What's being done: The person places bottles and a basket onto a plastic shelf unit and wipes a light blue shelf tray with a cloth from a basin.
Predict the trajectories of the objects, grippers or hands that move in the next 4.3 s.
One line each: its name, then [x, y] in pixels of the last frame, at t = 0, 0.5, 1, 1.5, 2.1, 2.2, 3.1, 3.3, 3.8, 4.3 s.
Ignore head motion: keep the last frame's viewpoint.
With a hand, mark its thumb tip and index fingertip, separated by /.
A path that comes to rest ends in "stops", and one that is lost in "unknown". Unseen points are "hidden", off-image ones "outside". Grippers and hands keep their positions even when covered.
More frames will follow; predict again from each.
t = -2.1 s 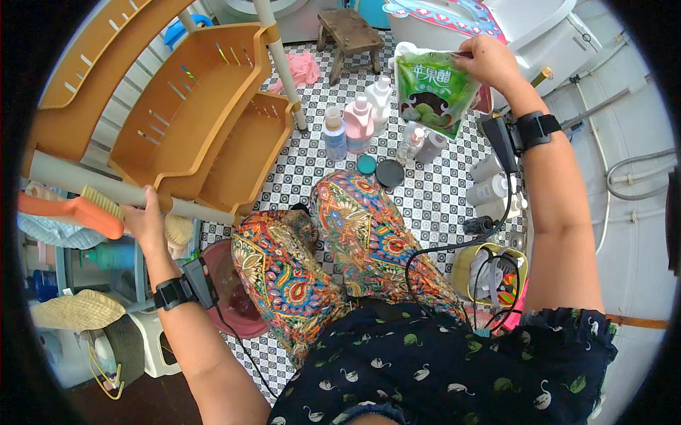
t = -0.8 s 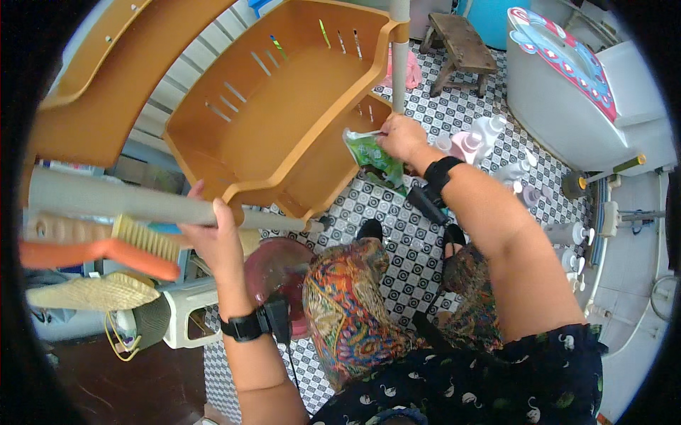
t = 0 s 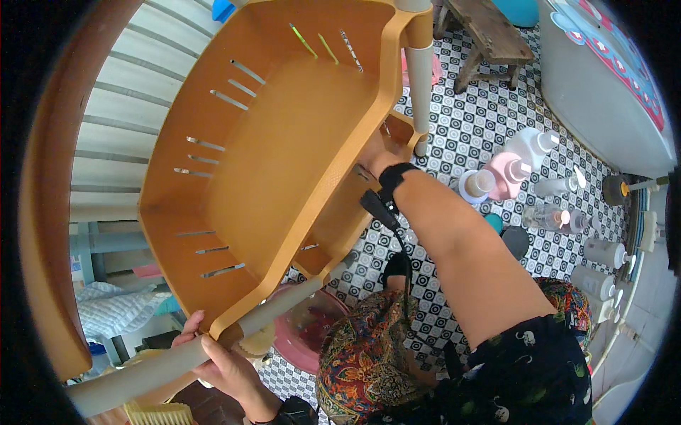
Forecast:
green and dark red plastic pouches: [405, 203] [411, 196] [282, 162] [286, 91] [311, 82] stops
blue detergent bottle: [476, 186] [476, 186] [476, 186] [476, 186] [476, 186] [476, 186] [467, 187] [466, 186] [470, 192] [338, 231]
left hand: [201, 334]/[192, 325] [212, 327]/[200, 319] [218, 318]/[200, 308] [221, 318]/[207, 309] [222, 313]/[201, 302] [221, 305]/[200, 296] [204, 317]/[199, 301] stops
right hand: [339, 128]/[335, 119] [418, 184]/[415, 182] [253, 26]/[254, 31] [312, 51]/[322, 45] [395, 60]/[372, 42] [498, 82]/[481, 60] [453, 206]/[480, 178] [450, 196]/[480, 175] [452, 208]/[480, 181] [343, 245]/[346, 203]

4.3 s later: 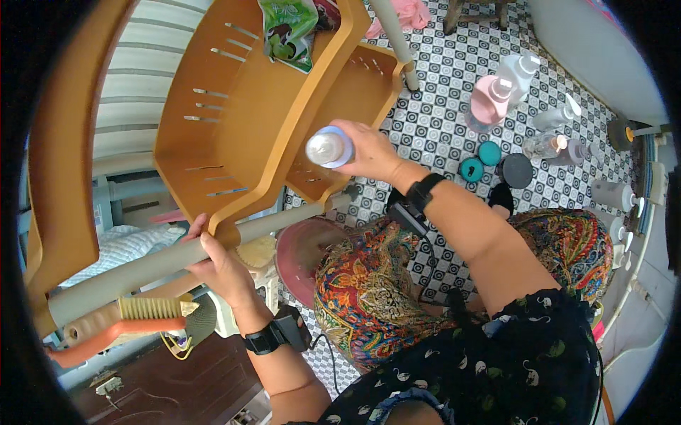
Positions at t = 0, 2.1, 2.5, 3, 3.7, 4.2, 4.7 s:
blue detergent bottle: [330, 148] [302, 148] stops
pink detergent bottle: [488, 102] [489, 103] [438, 104] [342, 120] [327, 110] [328, 103] [328, 103]
left hand: [204, 233]/[201, 223] [205, 235]/[203, 224] [199, 234]/[199, 222] [199, 237]/[199, 223] [196, 257]/[192, 246] [195, 250]/[194, 237] [198, 244]/[196, 229]
right hand: [336, 162]/[335, 122] [485, 107]/[488, 103] [430, 131]/[428, 114] [350, 146]/[349, 135] [289, 128]/[289, 117] [401, 100]/[403, 89] [503, 85]/[507, 86]

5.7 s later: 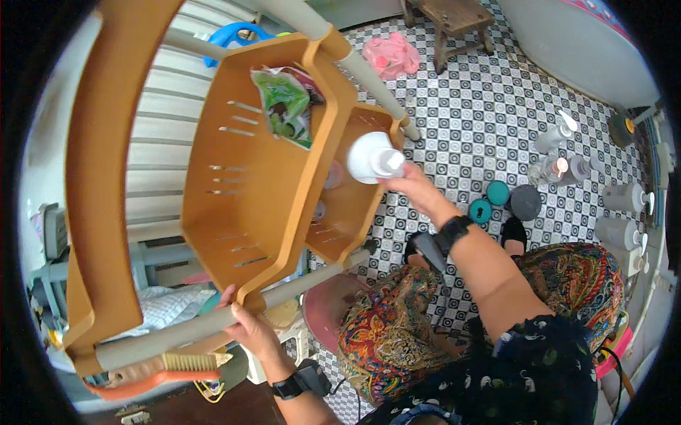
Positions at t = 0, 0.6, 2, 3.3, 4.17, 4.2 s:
white detergent bottle: [373, 158] [357, 133] [345, 137] stops
small teal-lidded jar: [480, 210] [480, 210] [470, 212] [441, 205] [248, 235] [251, 237]
taller teal-lidded jar: [497, 192] [497, 192] [492, 193] [457, 179] [267, 180] [271, 182]
left hand: [232, 305]/[228, 294] [226, 314]/[222, 307] [225, 312]/[220, 298] [235, 307]/[231, 297] [246, 292]/[233, 286] [247, 290]/[234, 284]
right hand: [382, 183]/[373, 167] [321, 147]/[325, 138] [476, 230]/[473, 200] [449, 223]/[454, 191] [268, 247]/[265, 199] [270, 248]/[266, 200]

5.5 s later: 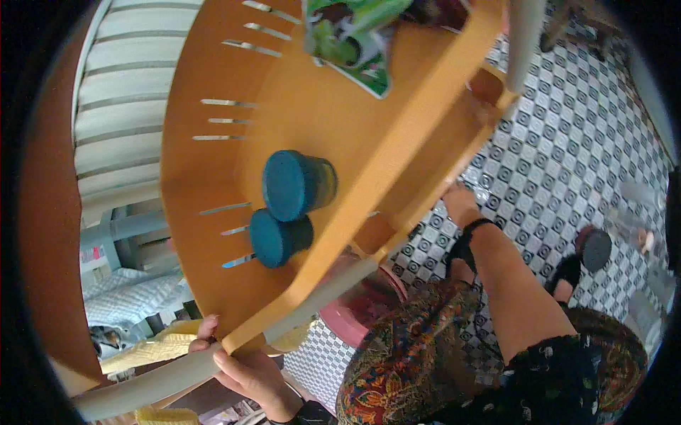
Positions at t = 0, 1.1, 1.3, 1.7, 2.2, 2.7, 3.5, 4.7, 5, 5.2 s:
red jar with black lid: [594, 249] [594, 249] [594, 249] [594, 249] [594, 245] [587, 247] [275, 85] [306, 144] [308, 138] [308, 138]
left hand: [212, 350]/[204, 332] [237, 319]/[215, 301] [239, 303]/[217, 286] [216, 298]/[212, 273] [208, 314]/[210, 287] [210, 320]/[209, 291] [235, 315]/[226, 285] [232, 306]/[222, 280] [225, 304]/[221, 277] [217, 308]/[216, 281]
right hand: [452, 198]/[445, 190] [290, 202]/[274, 199] [454, 160]/[414, 141] unknown

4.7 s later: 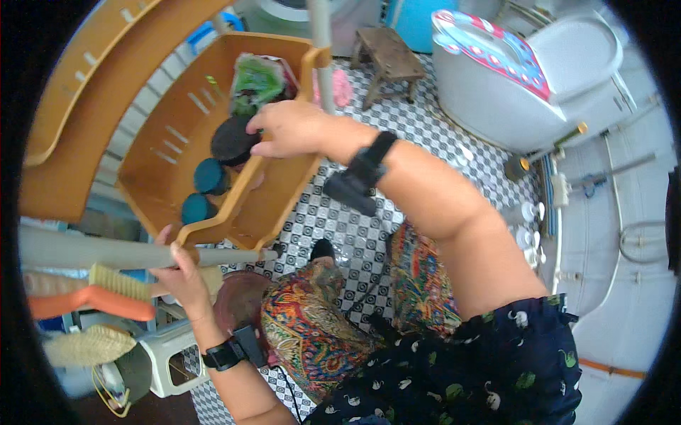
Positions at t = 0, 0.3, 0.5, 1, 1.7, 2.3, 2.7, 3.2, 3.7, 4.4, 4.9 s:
purple pump bottle: [466, 192] [466, 192] [466, 192] [469, 196] [328, 93] [162, 161] [161, 172] [152, 168] stops
white pump bottle: [452, 168] [452, 168] [452, 168] [452, 168] [452, 168] [452, 168] [452, 168] [452, 168] [452, 168] [451, 170] [473, 169]
left hand: [173, 243]/[164, 232] [168, 242]/[163, 230] [160, 250]/[157, 236] [162, 252]/[155, 239] [182, 235]/[176, 224] [186, 237]/[176, 225] [190, 239]/[173, 228] [174, 240]/[159, 229] [172, 247]/[153, 234] [163, 256]/[148, 241] [174, 252]/[152, 240]
right hand: [264, 151]/[256, 129] [490, 138]/[492, 133] [489, 180]/[494, 168] [484, 190]/[490, 187] [376, 27]/[381, 30] [131, 122]/[130, 93] [120, 160]/[118, 134] [355, 84]/[354, 99] [454, 160]/[459, 144] [462, 165]/[462, 156] [480, 154]/[483, 143]

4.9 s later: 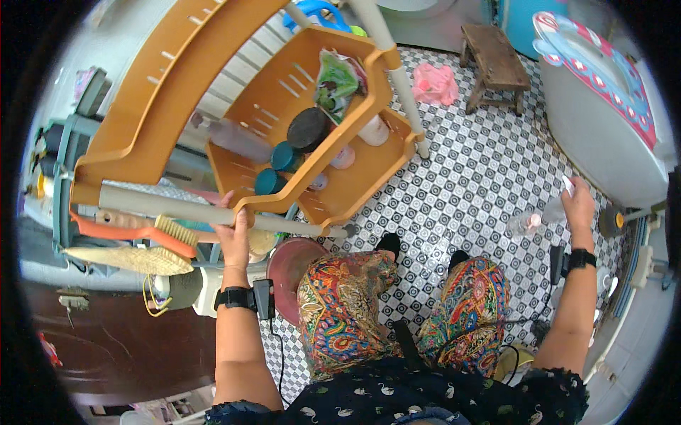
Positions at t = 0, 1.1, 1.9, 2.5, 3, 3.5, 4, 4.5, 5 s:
white pump bottle: [555, 206] [252, 111] [264, 122] stops
clear pump bottle: [525, 223] [525, 223] [525, 223] [525, 223] [523, 225] [387, 131] [280, 90] [281, 101] [285, 90]
left hand: [243, 210]/[228, 197] [264, 207]/[244, 191] [261, 205]/[243, 189] [245, 203]/[233, 187] [250, 211]/[236, 194] [253, 210]/[231, 194] [263, 209]/[234, 193] [262, 209]/[234, 192] [257, 203]/[231, 193]
right hand: [568, 191]/[573, 179] [249, 86]/[250, 77] [266, 105]/[261, 93] [567, 260]/[574, 254] [533, 222]/[537, 219] [453, 97]/[465, 89] [279, 62]/[284, 45] [264, 68]/[271, 56] [381, 92]/[375, 78]

